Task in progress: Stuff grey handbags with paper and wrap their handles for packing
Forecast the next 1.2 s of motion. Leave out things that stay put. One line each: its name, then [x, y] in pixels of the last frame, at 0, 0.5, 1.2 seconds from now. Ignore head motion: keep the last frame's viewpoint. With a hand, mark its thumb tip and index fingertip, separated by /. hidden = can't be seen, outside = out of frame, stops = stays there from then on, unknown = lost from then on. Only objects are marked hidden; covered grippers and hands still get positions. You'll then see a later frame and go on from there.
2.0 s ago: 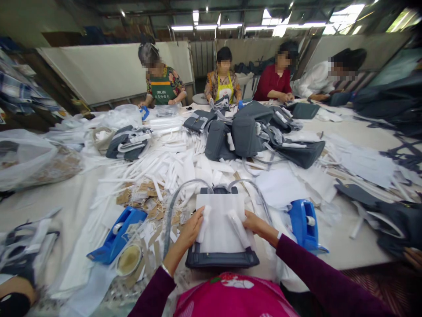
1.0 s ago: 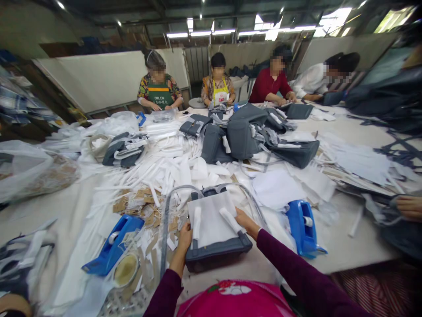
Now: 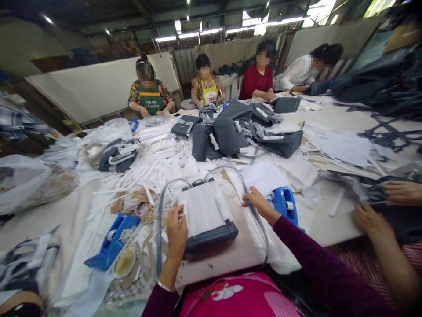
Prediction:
grey plastic-sleeved bag strap: [249, 201] [230, 214] [214, 228]
left hand: [186, 217]/[186, 207] [249, 227]/[243, 214] [218, 242]/[229, 244]
right hand: [245, 198]/[244, 193] [223, 209]/[221, 189] [198, 176]/[201, 179]

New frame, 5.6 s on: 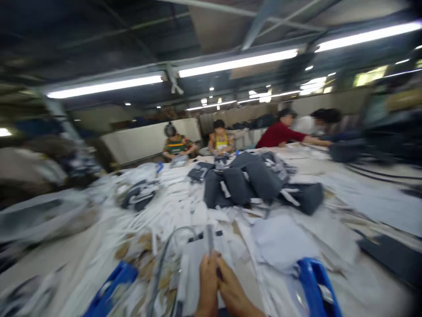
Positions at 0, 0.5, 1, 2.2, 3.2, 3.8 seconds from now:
left hand: [219, 255]/[219, 259] [210, 246]/[213, 249] unknown
right hand: [211, 275]/[207, 264] [217, 271]/[216, 267] [211, 266]/[211, 262] [209, 259]/[207, 256] [209, 262]/[203, 262] [209, 260]/[210, 260]

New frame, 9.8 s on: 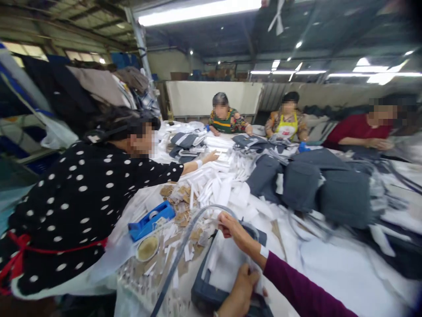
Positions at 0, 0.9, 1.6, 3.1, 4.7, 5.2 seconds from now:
grey plastic-sleeved bag strap: [254, 269] [264, 267] [259, 265] [260, 276] [260, 277] [267, 279]
left hand: [265, 265]/[263, 268] [276, 273]/[261, 265] [270, 270]/[249, 258] [264, 277]/[262, 273] unknown
right hand: [220, 217]/[221, 222] [277, 278]/[281, 280] [270, 272]/[271, 273] [260, 266]/[259, 268] [263, 275]/[262, 280] [281, 275]/[263, 277]

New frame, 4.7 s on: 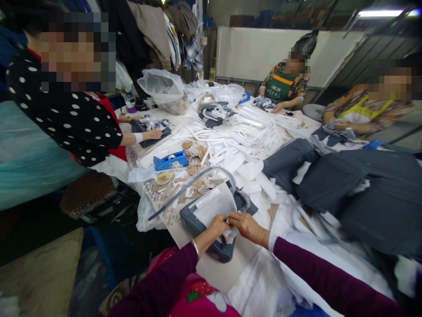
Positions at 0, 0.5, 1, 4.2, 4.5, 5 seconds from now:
grey plastic-sleeved bag strap: [230, 225] [235, 229] [239, 224] [232, 223] [234, 225] [237, 224]
right hand: [232, 225]/[231, 228] [247, 232]/[231, 225] outside [240, 236]/[241, 230] [239, 232]/[241, 226] [238, 230]/[242, 222]

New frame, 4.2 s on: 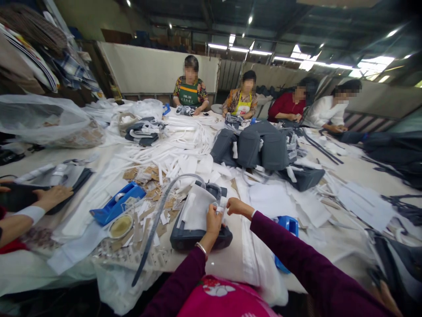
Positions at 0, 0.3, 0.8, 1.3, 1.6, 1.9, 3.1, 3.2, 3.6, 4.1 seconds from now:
grey plastic-sleeved bag strap: [156, 218] [156, 218] [156, 218] [156, 218] [156, 218] [157, 204] [203, 208] [212, 208] [211, 202] [204, 186]
left hand: [224, 211]/[218, 210] [224, 211]/[220, 210] [225, 212]/[220, 209] [224, 212]/[219, 209] [184, 202]/[186, 196] [163, 196]/[161, 191] [190, 184]/[189, 180] [194, 198]/[199, 198] [210, 213]/[212, 212] [209, 200]/[206, 198]
right hand: [230, 215]/[228, 210] [227, 215]/[226, 209] [226, 212]/[225, 205] [218, 208]/[217, 205] [221, 208]/[222, 205] [227, 215]/[229, 211] [193, 207]/[191, 199] [203, 203]/[200, 195] [226, 196]/[220, 196] [214, 208]/[213, 212]

